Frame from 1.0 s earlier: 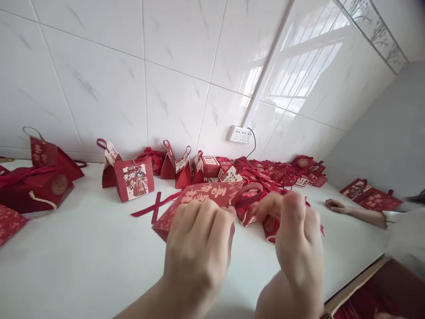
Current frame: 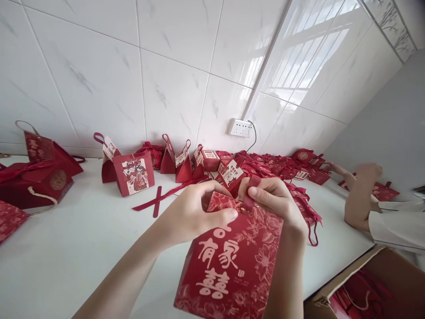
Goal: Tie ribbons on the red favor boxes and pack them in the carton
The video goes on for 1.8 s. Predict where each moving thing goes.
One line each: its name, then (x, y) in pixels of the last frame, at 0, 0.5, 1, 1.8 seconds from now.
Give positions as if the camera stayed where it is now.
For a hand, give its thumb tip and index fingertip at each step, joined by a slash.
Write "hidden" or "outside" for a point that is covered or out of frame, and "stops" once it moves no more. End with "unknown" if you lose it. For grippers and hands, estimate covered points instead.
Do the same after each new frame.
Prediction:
red floral favor box with strap handle: (231, 257) (222, 236) (225, 240) (221, 243)
left hand: (236, 211)/(231, 201) (222, 183)/(215, 193) (229, 189)/(224, 195) (234, 199)/(225, 204)
right hand: (246, 188)/(250, 212) (239, 187)/(231, 182) (234, 198)/(227, 191) (234, 185)/(232, 189)

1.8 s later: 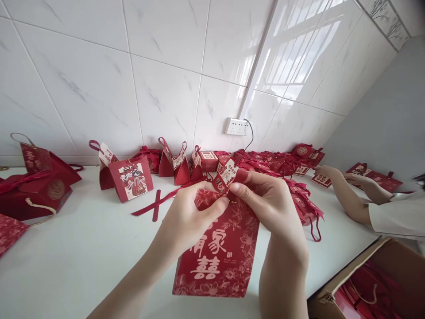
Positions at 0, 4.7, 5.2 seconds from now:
left hand: (229, 199)/(220, 205) (104, 204)/(89, 193) (59, 182)/(30, 170)
right hand: (228, 185)/(227, 189) (276, 308)/(262, 282) unknown

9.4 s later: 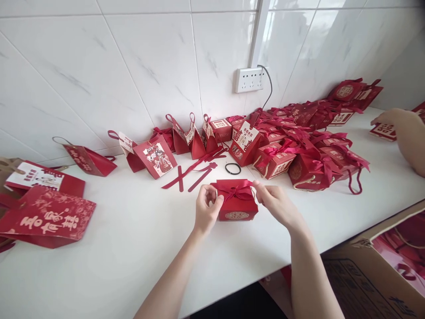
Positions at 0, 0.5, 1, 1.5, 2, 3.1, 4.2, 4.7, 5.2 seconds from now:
red favor box with ribbon bow and gold emblem: (236, 201) (236, 201) (236, 202) (235, 196) (242, 195) (235, 185) (232, 193) (232, 197) (232, 197)
left hand: (222, 196)/(217, 196) (223, 195)/(212, 207) (224, 193)/(216, 206) (219, 189)/(212, 187) (231, 202)/(225, 184) (215, 188)/(212, 199) (233, 207)/(215, 174) (235, 202)/(216, 181) unknown
right hand: (252, 180)/(265, 202) (249, 190)/(256, 205) (252, 190)/(266, 203) (257, 196)/(247, 191) (264, 203)/(254, 195) (239, 201)/(250, 169) (252, 198)/(254, 205) (234, 222)/(243, 232) (250, 212)/(259, 209)

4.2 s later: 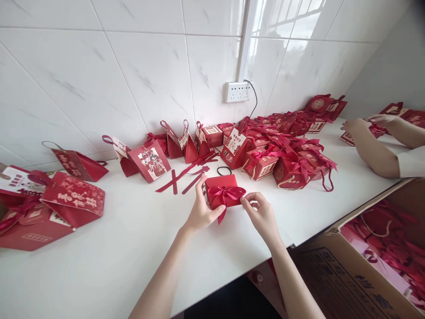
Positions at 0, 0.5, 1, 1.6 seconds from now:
right hand: (241, 197)/(243, 203) (226, 219)/(234, 228) (240, 209)/(248, 206) (241, 186)/(240, 193)

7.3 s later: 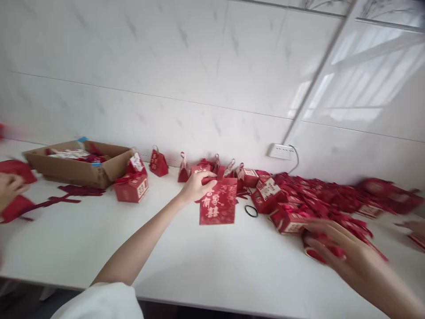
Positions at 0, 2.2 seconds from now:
red floral favor box with strap handle: (218, 202) (328, 267)
left hand: (215, 182)/(216, 178) (311, 254)/(306, 252)
right hand: (299, 235)/(294, 223) (403, 260)/(339, 238)

